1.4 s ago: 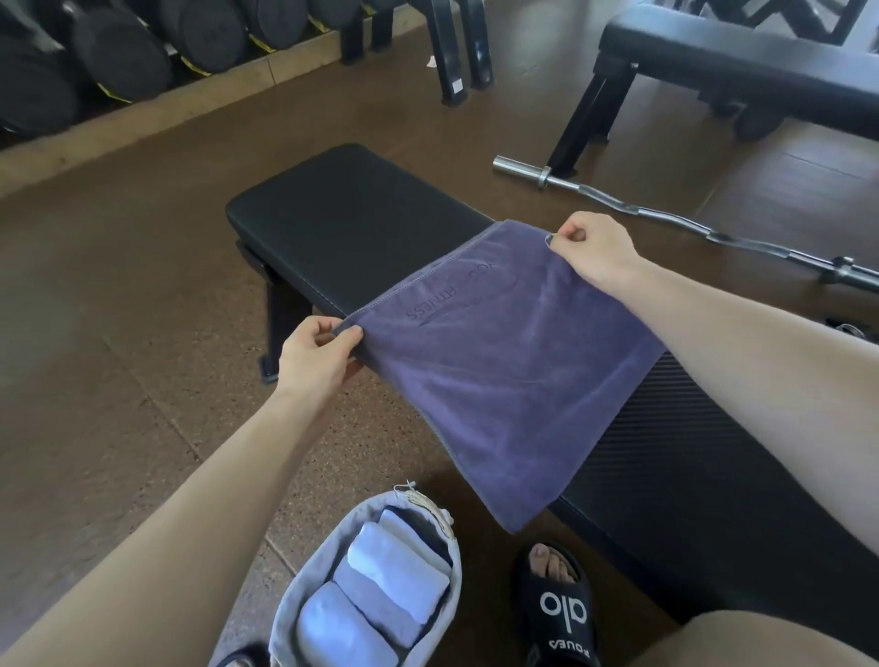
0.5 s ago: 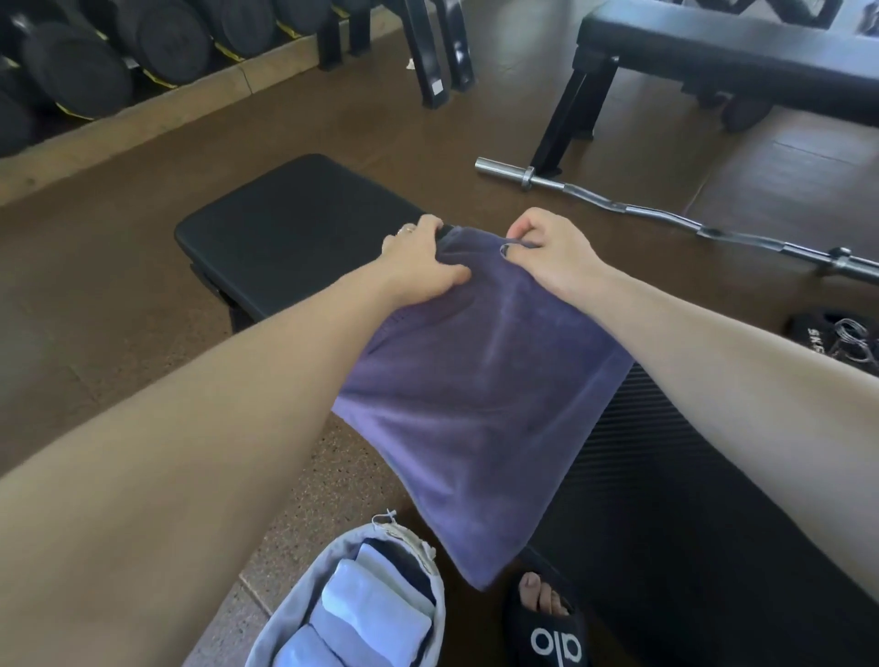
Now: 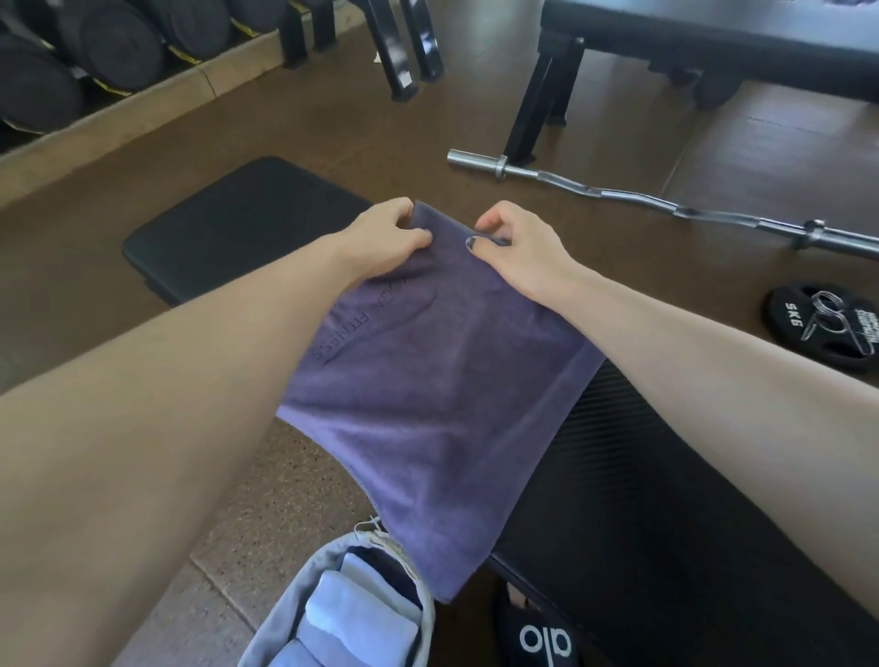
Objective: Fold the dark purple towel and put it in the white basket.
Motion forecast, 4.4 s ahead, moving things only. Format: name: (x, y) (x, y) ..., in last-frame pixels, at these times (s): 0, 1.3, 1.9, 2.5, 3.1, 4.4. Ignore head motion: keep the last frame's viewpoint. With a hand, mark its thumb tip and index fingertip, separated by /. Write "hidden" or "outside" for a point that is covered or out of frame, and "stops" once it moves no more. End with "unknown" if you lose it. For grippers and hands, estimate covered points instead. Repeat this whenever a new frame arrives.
dark purple towel: (439, 378) (426, 348) (357, 352) (288, 261) (325, 251) (501, 407)
left hand: (427, 234)/(415, 239) (316, 174)/(307, 156) (59, 28)/(76, 69) outside outside (454, 209)/(455, 196)
right hand: (472, 237)/(476, 232) (548, 224)/(606, 254) (583, 179)/(699, 214) outside/(718, 5) outside (693, 334)/(704, 334)

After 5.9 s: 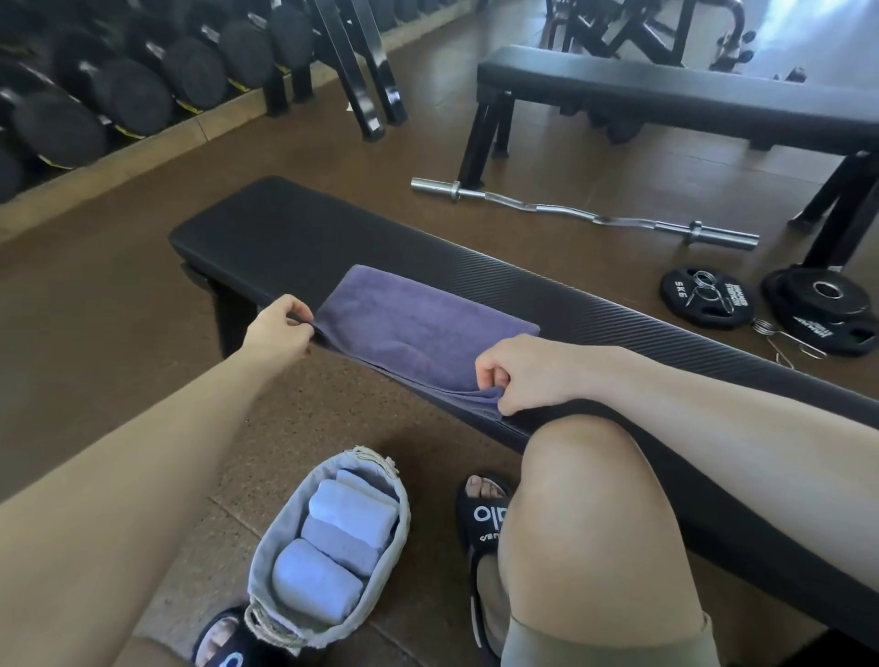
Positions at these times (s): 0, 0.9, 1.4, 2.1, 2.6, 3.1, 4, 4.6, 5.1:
dark purple towel: (419, 334) (425, 338) (429, 338) (415, 337) (424, 298) (479, 121) (483, 329) (483, 322) (478, 317)
left hand: (303, 331)/(309, 323) (327, 325)/(317, 330) (400, 350)/(391, 347) (443, 389)/(445, 381) (394, 284)/(398, 276) (442, 73)/(447, 68) (461, 424)/(459, 386) (460, 390)/(457, 391) (450, 367)/(460, 368)
right hand: (502, 406)/(493, 400) (513, 336)/(521, 314) (519, 333)/(531, 335) (514, 331)/(511, 331) (493, 268)/(472, 264) (560, 76)/(543, 73) (558, 404)/(535, 377) (546, 400)/(539, 377) (528, 359)/(547, 374)

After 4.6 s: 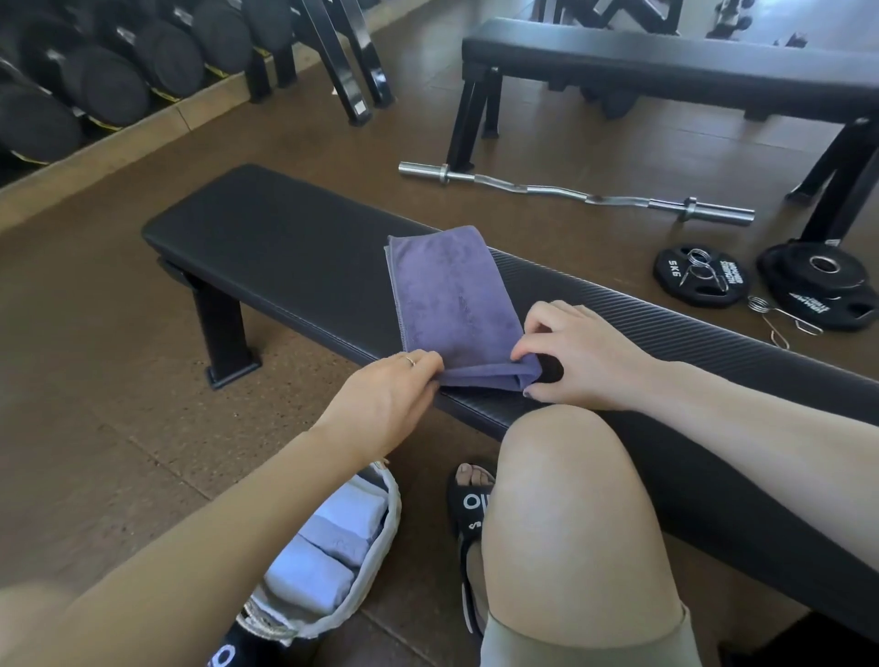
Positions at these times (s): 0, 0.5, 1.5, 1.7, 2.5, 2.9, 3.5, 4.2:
dark purple towel: (457, 309) (453, 304) (450, 300) (449, 298) (446, 292) (445, 287) (438, 282) (438, 306)
left hand: (435, 380)/(432, 381) (424, 356)/(436, 357) (421, 362)/(437, 329) (421, 382)/(437, 369) (405, 343)/(418, 337) (395, 322)/(403, 310) (416, 344)/(414, 339) (395, 335)/(411, 330)
right hand: (525, 388)/(518, 364) (505, 346)/(525, 361) (506, 331)/(512, 335) (506, 336)/(519, 344) (506, 321)/(518, 336) (491, 293)/(517, 323) (507, 322)/(486, 316) (485, 316)/(479, 314)

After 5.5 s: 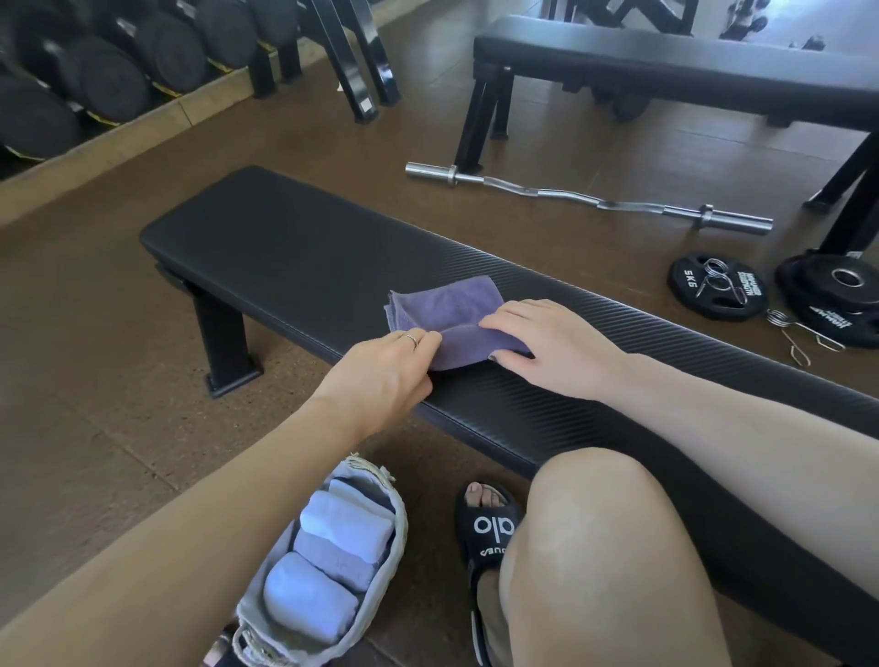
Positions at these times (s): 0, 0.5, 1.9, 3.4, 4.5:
dark purple towel: (453, 325) (446, 329) (436, 319) (283, 564) (311, 554)
left hand: (415, 373)/(420, 362) (402, 329)/(412, 330) (402, 316)/(407, 321) (244, 565)/(274, 543) (288, 545)/(300, 535)
right hand: (495, 352)/(484, 327) (476, 310)/(479, 319) (458, 299)/(466, 310) (309, 583)/(318, 565) (336, 573)/(340, 566)

